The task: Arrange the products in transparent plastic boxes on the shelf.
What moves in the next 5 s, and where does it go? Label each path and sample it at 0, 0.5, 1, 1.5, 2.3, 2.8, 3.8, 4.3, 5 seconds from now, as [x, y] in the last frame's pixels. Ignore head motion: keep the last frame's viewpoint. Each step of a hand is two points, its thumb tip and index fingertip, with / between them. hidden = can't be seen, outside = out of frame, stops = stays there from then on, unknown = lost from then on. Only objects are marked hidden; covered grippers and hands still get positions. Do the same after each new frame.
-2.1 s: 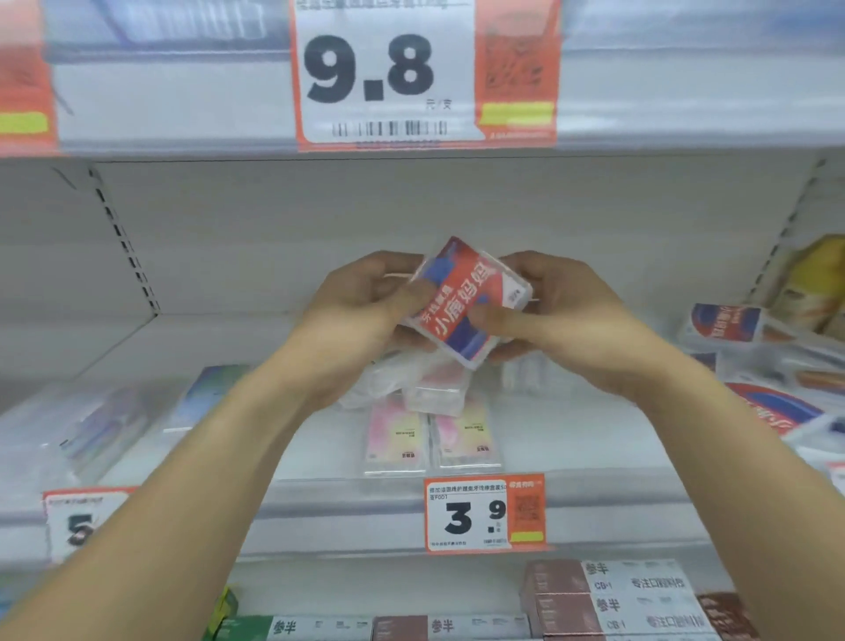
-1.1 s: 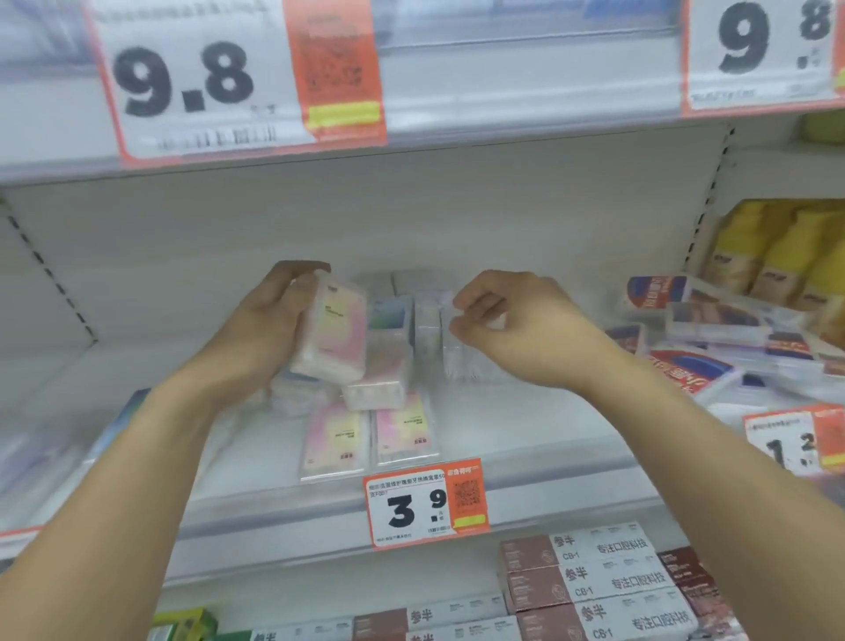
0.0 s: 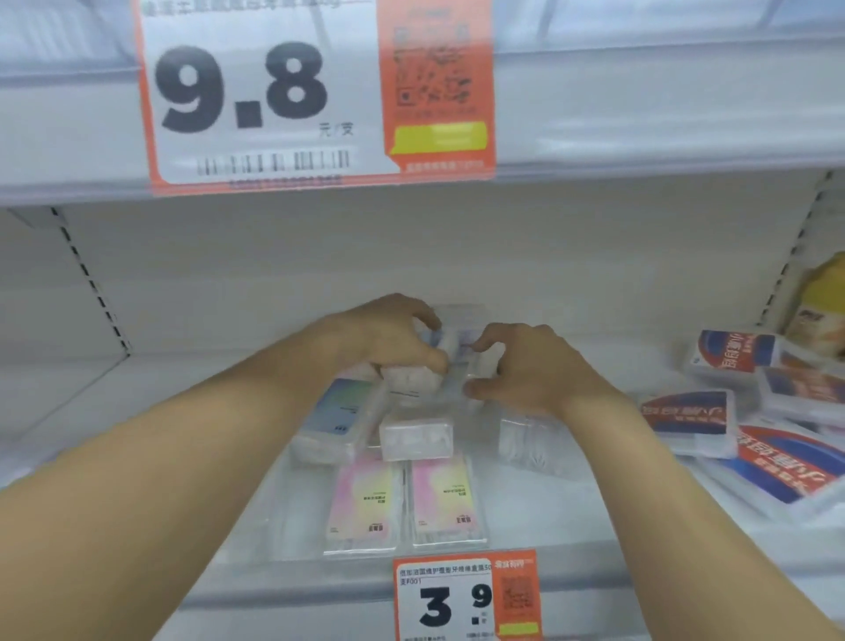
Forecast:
clear floss box with pink label: [347, 477] [389, 492] stops
clear purple floss pack: [539, 443] [566, 408] [464, 360] [266, 418] [87, 376] outside outside stops
clear purple floss pack: hidden hidden hidden [450, 355] [266, 354] [65, 388] [67, 433] stops
clear purple floss pack: hidden hidden hidden hidden hidden hidden [425, 345] [253, 285] [139, 358]
left hand: [452, 362]/[447, 326] [417, 367]/[399, 333] [475, 389]/[427, 300] [293, 478]/[243, 384] [18, 334]/[42, 334] outside [262, 398]/[262, 427] [210, 365]/[211, 368] [61, 428]/[66, 387]
right hand: [462, 388]/[467, 348] [550, 426]/[536, 347] [510, 297]/[458, 327] [462, 339]/[452, 305] [257, 355]/[282, 297] [50, 376]/[127, 333] [369, 330]/[400, 302] [214, 259]/[247, 273] [113, 344]/[147, 349]

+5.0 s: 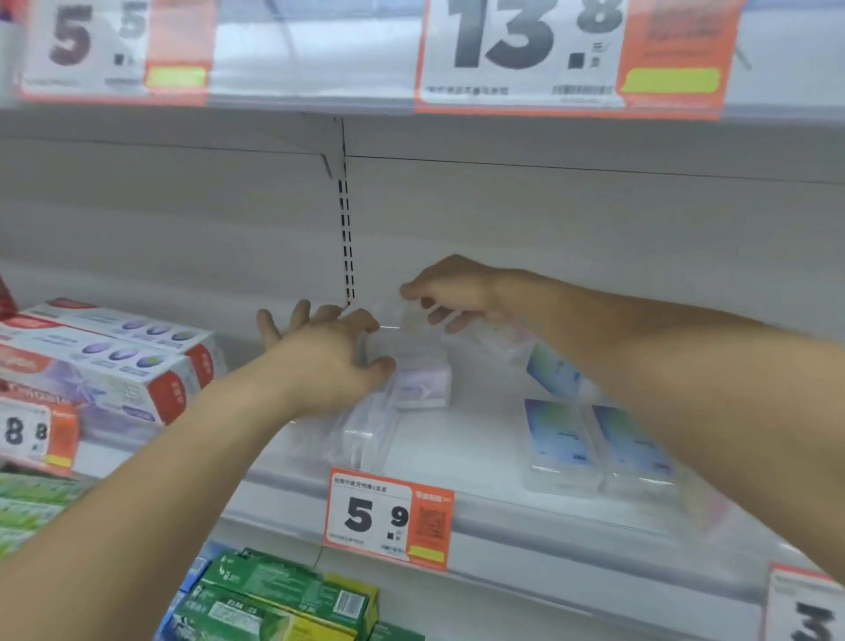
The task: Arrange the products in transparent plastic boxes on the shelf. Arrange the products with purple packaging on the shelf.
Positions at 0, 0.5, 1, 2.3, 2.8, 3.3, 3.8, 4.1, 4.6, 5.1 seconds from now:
clear purple floss pack: [420, 377] [420, 377] [420, 377] hidden hidden [420, 372] [456, 355] [447, 448] [451, 447] [452, 442]
clear purple floss pack: [403, 307] [380, 328] stops
clear purple floss pack: [354, 426] [354, 426] [354, 426] [392, 382] [362, 427] [338, 407] [341, 415] [348, 424] [354, 430] [346, 420]
left hand: [392, 355]/[379, 321] [550, 359]/[528, 331] [679, 428]/[629, 379] [352, 367]/[374, 349] [360, 437]/[383, 380] [322, 423]/[338, 370] [325, 440]/[344, 404] [349, 465]/[354, 417] [358, 474]/[367, 417] [335, 331]/[335, 321]
right hand: [405, 291]/[414, 301] [559, 302]/[552, 290] outside [452, 388]/[430, 345] [404, 476]/[398, 396] [412, 377]/[427, 333] [464, 344]/[460, 344] [440, 448]/[441, 392] [442, 442]/[443, 395] [442, 311]/[463, 291]

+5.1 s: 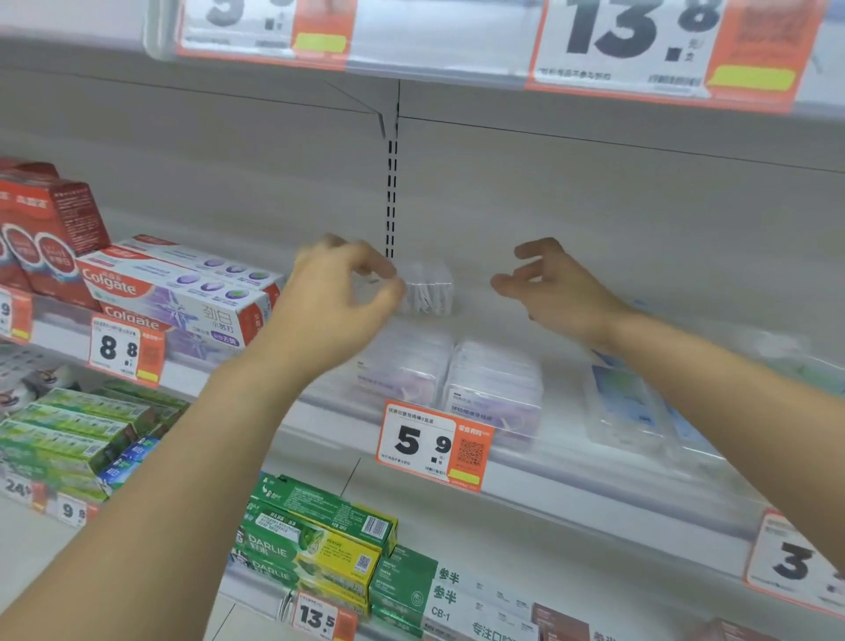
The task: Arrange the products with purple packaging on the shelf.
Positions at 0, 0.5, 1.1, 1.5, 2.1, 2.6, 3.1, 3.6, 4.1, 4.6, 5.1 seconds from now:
clear purple floss pack: [365, 286] [375, 280] [419, 254] [443, 259] [449, 275] [433, 268] [451, 253] [427, 199] [411, 309] [428, 310] [430, 312]
clear purple floss pack: [425, 289] [412, 275] [503, 257] [536, 264] [502, 320] [495, 303] [494, 325] [494, 325] [494, 325] [502, 323] [499, 328]
left hand: [400, 281]/[399, 273] [384, 287]/[371, 255] [392, 191]/[394, 201] [418, 194]/[426, 211] [441, 212]/[440, 224] [421, 207]/[420, 221] [422, 200]/[434, 225] [422, 175]/[447, 209] [412, 305]/[382, 294] [418, 298]/[394, 310] [420, 302]/[391, 315]
right hand: [490, 273]/[508, 257] [388, 295]/[410, 267] [537, 227]/[498, 242] [557, 224]/[522, 244] [522, 339]/[506, 305] [503, 297]/[505, 300] [482, 257]/[459, 212] [448, 212]/[454, 208] [422, 321]/[432, 301] [478, 324]/[486, 307] [482, 348]/[500, 300]

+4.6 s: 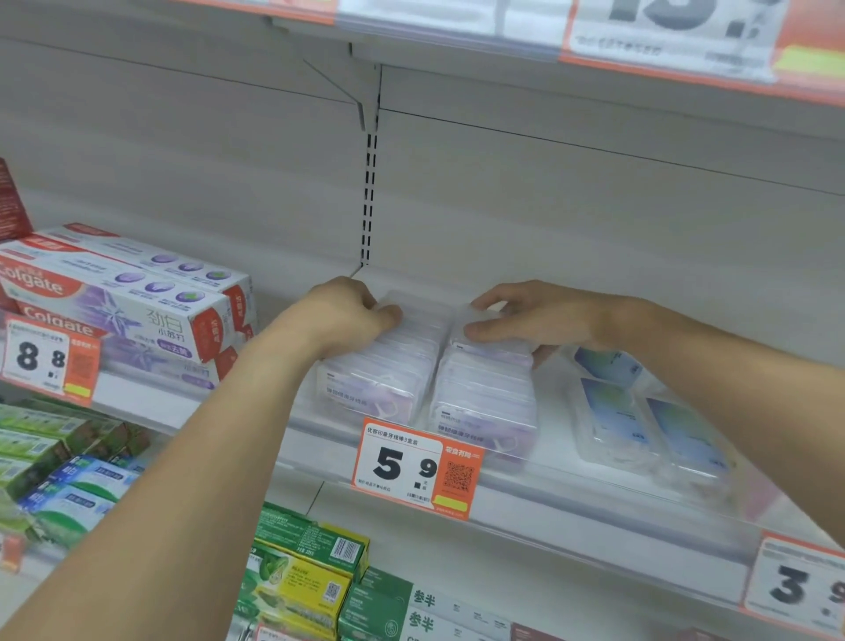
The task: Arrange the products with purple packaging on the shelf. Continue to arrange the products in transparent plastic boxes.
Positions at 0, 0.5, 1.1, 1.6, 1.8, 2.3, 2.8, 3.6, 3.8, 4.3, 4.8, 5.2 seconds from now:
clear floss box with pink label: [755, 489] [755, 489] [755, 489] [755, 489] [763, 466] [783, 426] [822, 443] outside outside outside stops
clear floss box with blue label: [613, 420] [613, 420] [613, 420] [603, 434] [600, 439] [591, 452] [712, 412] [703, 389] [712, 381] outside outside outside
clear floss box with blue label: [687, 443] [687, 443] [687, 443] [687, 443] [687, 443] [687, 443] [687, 443] [687, 443] [687, 443] [715, 438] [711, 379] [710, 437]
left hand: [400, 304]/[373, 316] [403, 308]/[369, 321] [408, 287]/[358, 286] [696, 440]/[655, 396] [713, 460]/[670, 398] [734, 467]/[650, 398] [779, 388]/[715, 347] [694, 350]/[685, 391] [748, 394]/[695, 393] outside/[783, 394] [779, 435]/[759, 349] [811, 435]/[775, 384]
right hand: [465, 334]/[471, 315] [472, 361]/[487, 308] [524, 314]/[535, 280] [824, 470]/[792, 413] [807, 511]/[760, 433] outside [832, 456]/outside outside outside outside outside outside

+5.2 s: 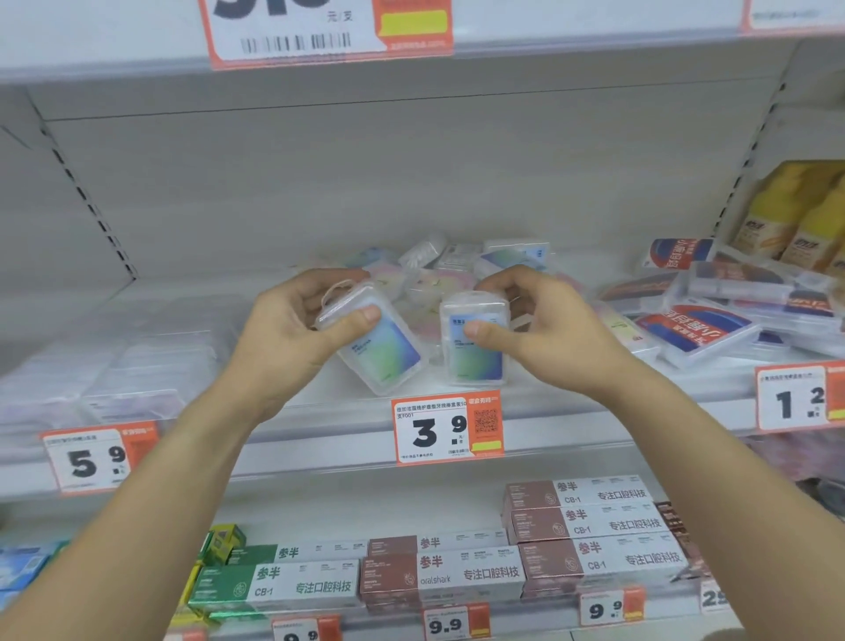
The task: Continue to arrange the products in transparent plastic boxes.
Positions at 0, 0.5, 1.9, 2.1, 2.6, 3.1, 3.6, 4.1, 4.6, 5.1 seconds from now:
clear floss box with pink label: [429, 311] hidden [495, 333] [488, 329] [494, 273] [509, 294] [489, 353] stops
clear floss box with pink label: [626, 330] [626, 330] [594, 324] [601, 318] [579, 327] [576, 321] [570, 342] [562, 347] stops
clear floss box with blue label: [474, 338] [428, 359] [420, 358] stops
clear floss box with blue label: [371, 338] [359, 367] hidden hidden [364, 346] [364, 346] [364, 346] [364, 346] [341, 357] [341, 365]
left hand: [374, 316]/[371, 282] [389, 354]/[383, 334] [538, 355]/[529, 260] [522, 338]/[518, 284] [511, 261]/[493, 249] [512, 313]/[518, 272] [526, 326]/[514, 333] [416, 254]/[424, 266] [352, 379]/[342, 304] [353, 364]/[360, 314]
right hand: [465, 325]/[476, 297] [428, 357]/[422, 328] [577, 347]/[604, 301] [591, 348]/[606, 281] [578, 328]/[581, 285] [562, 314]/[561, 265] [550, 349]/[553, 329] [585, 244]/[567, 248] [404, 254]/[406, 245] [423, 258]/[428, 250]

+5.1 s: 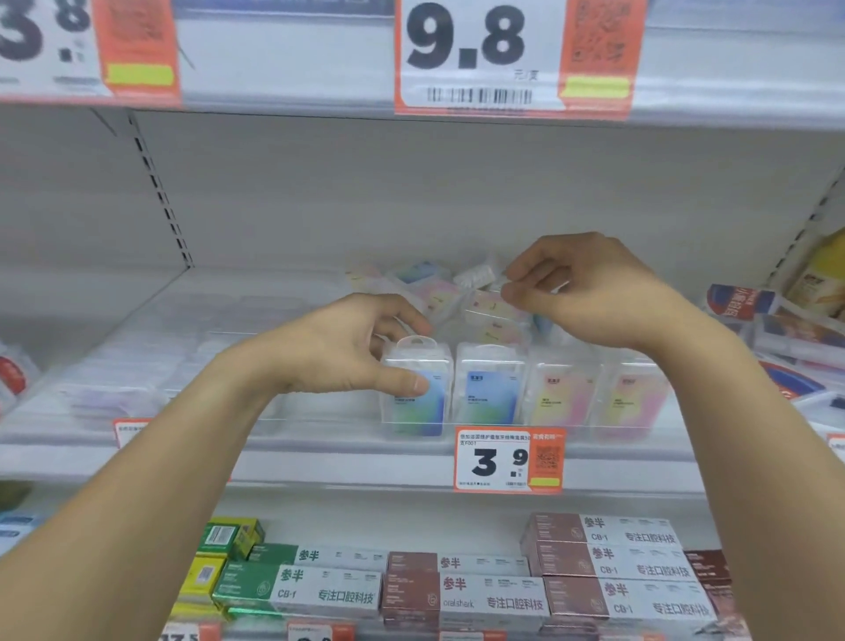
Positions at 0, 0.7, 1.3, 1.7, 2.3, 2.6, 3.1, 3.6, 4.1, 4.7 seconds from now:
clear floss box with pink label: [495, 312] [484, 308] [496, 292] [523, 271] [586, 313] [553, 338] stops
clear floss box with pink label: [436, 296] [436, 296] [436, 296] [436, 296] [436, 296] [436, 296] [436, 296] [505, 303] [477, 241] [375, 238]
clear floss box with blue label: hidden hidden [411, 314] [414, 275] [475, 307] [488, 333] stops
clear floss box with blue label: [569, 284] [569, 284] [569, 284] [569, 284] [569, 284] [569, 284] [556, 297] [543, 311] [566, 256] [539, 241]
left hand: [428, 388]/[434, 338] [413, 285]/[425, 336] [408, 339]/[419, 294] [421, 232]/[415, 253] [488, 286]/[484, 272] [524, 322]/[514, 338] [526, 307]/[509, 337] [504, 323]/[512, 281] [500, 277]/[468, 223] [370, 214]/[363, 216]
right hand: [505, 289]/[508, 281] [483, 357]/[518, 342] [487, 296]/[491, 268] [520, 259]/[520, 251] [591, 301]/[577, 285] [553, 324]/[547, 337] [546, 287]/[547, 319] [561, 326]/[535, 283] [596, 224]/[574, 238] [588, 202]/[580, 206]

